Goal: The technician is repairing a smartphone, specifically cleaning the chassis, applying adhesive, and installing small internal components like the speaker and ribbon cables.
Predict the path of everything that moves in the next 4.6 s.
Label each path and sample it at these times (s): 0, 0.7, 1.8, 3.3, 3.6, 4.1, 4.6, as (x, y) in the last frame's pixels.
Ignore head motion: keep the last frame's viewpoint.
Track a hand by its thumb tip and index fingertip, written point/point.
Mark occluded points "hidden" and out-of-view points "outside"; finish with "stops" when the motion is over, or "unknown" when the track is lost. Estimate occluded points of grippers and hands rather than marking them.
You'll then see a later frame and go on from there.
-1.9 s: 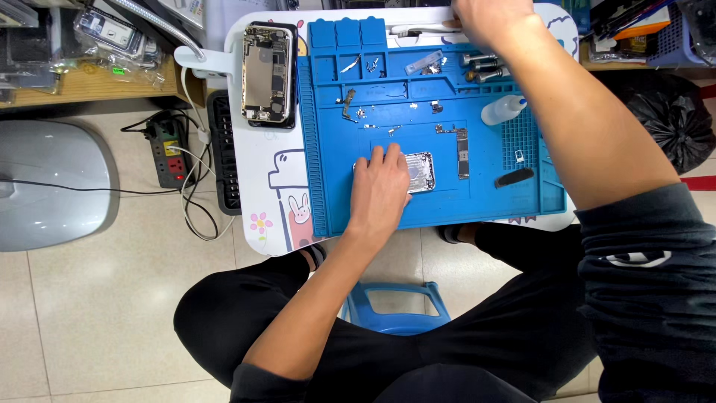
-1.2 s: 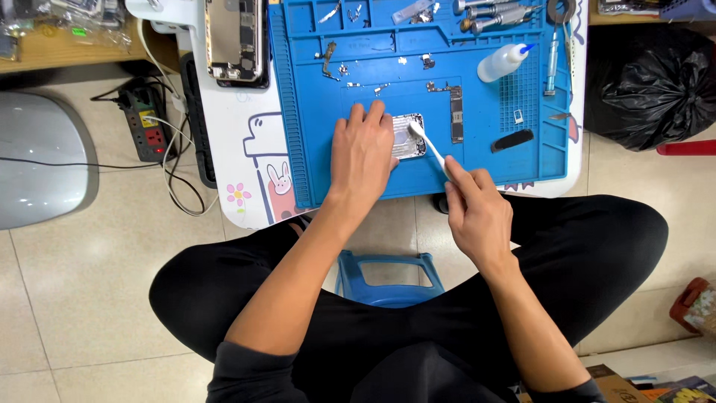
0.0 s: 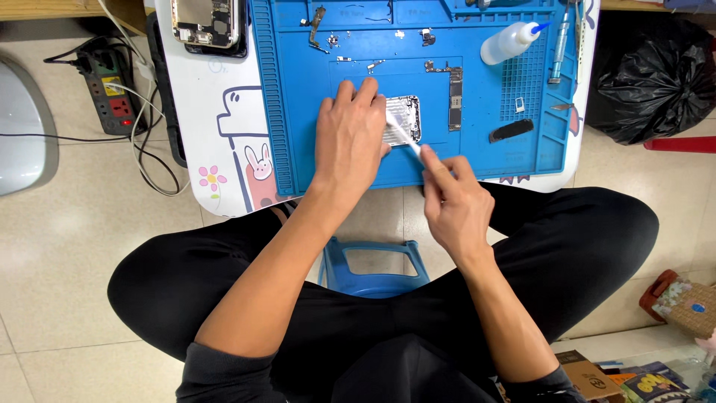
white toothbrush: (416, 149) (437, 138) (439, 127) (638, 1) outside hidden hidden
left hand: (383, 150)/(378, 108) (388, 148)/(386, 76) (388, 148)/(386, 79) (384, 144)/(390, 107) (385, 148)/(393, 106) (385, 150)/(390, 103) (385, 147)/(390, 88)
right hand: (431, 171)/(424, 146) (446, 161)/(444, 137) (460, 145)/(449, 121) (653, 17)/(647, 7) outside outside outside

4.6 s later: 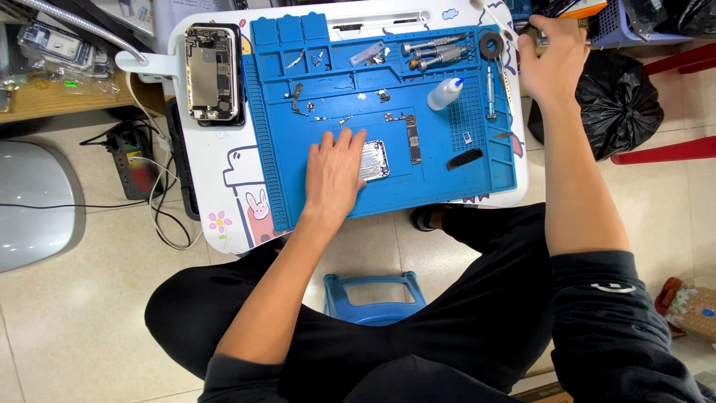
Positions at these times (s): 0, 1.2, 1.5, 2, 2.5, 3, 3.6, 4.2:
clear squeeze bottle with blue nozzle: (444, 94) (428, 127) (413, 147) (410, 159) (406, 161) (402, 158) (418, 156) (412, 160)
left hand: (362, 181)/(359, 134) (360, 179)/(354, 145) stops
right hand: (526, 36)/(532, 16) (425, 115)/(426, 102) (417, 131)/(414, 111) (392, 159)/(387, 146) (386, 159)/(387, 145) (385, 159)/(383, 142) (398, 159)/(395, 144) (399, 163)/(392, 148)

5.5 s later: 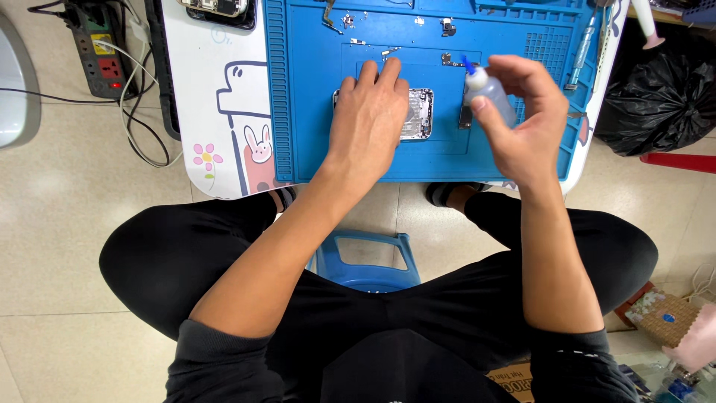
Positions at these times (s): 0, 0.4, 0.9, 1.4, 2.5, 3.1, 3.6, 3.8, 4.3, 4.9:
clear squeeze bottle with blue nozzle: (489, 98) outside hidden hidden hidden hidden hidden hidden hidden hidden
flat black pry tool: (529, 134) (529, 134) (529, 134) (529, 134) (529, 134) (525, 142) (521, 137) (522, 139) (451, 108) (435, 103)
left hand: (377, 131)/(392, 100) (389, 134)/(393, 97) (388, 144)/(395, 99) (387, 142)/(392, 100) (384, 139)/(391, 104) (391, 143)/(395, 98) (389, 142)/(400, 85) (390, 143)/(396, 95) (389, 141)/(394, 97) (391, 138)/(391, 99)
right hand: (476, 96)/(490, 62) outside outside outside outside (528, 148)/(522, 135) (523, 139)/(523, 126) (520, 136)/(522, 126) (436, 101)/(435, 104) (429, 97)/(430, 99)

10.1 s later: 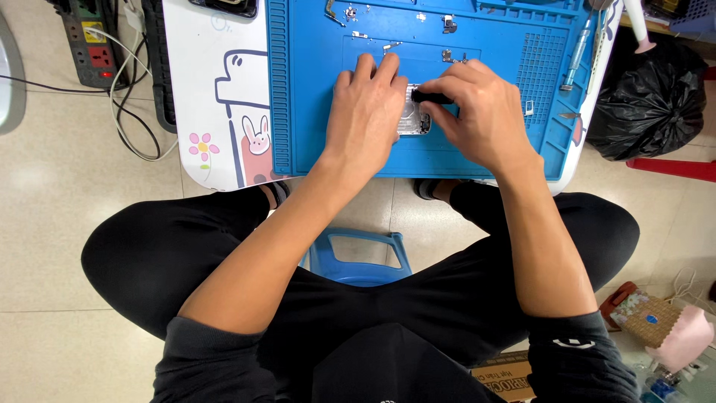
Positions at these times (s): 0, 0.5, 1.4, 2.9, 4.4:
right hand: (428, 101)/(426, 89) (425, 100)/(423, 89) (422, 100)/(423, 91) (421, 97)/(422, 91) (428, 79)/(429, 82)

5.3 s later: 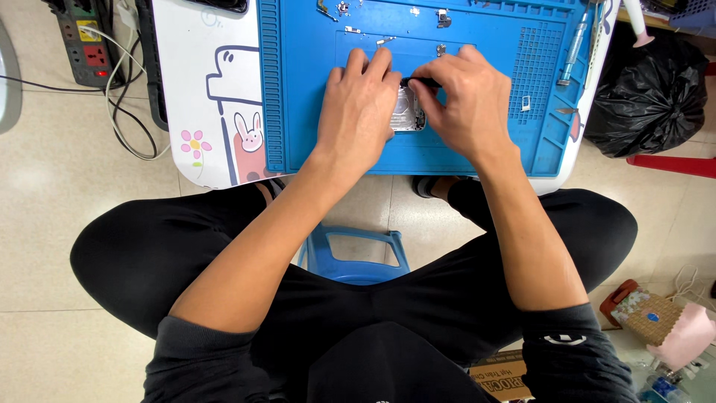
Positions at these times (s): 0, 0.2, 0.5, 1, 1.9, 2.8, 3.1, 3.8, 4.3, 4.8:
flat black pry tool: (422, 83) (425, 80) (422, 81) (425, 80) (438, 85) (428, 91) (427, 95) (426, 88) (427, 91) (431, 85)
right hand: (419, 77)/(419, 82) (421, 77)/(421, 82) (419, 77)/(420, 82) (421, 76)/(421, 81) (425, 87)/(426, 84) (423, 87)/(428, 88) (421, 87)/(425, 87) (420, 85)/(426, 86) (421, 93)/(426, 91) (425, 84)/(429, 85)

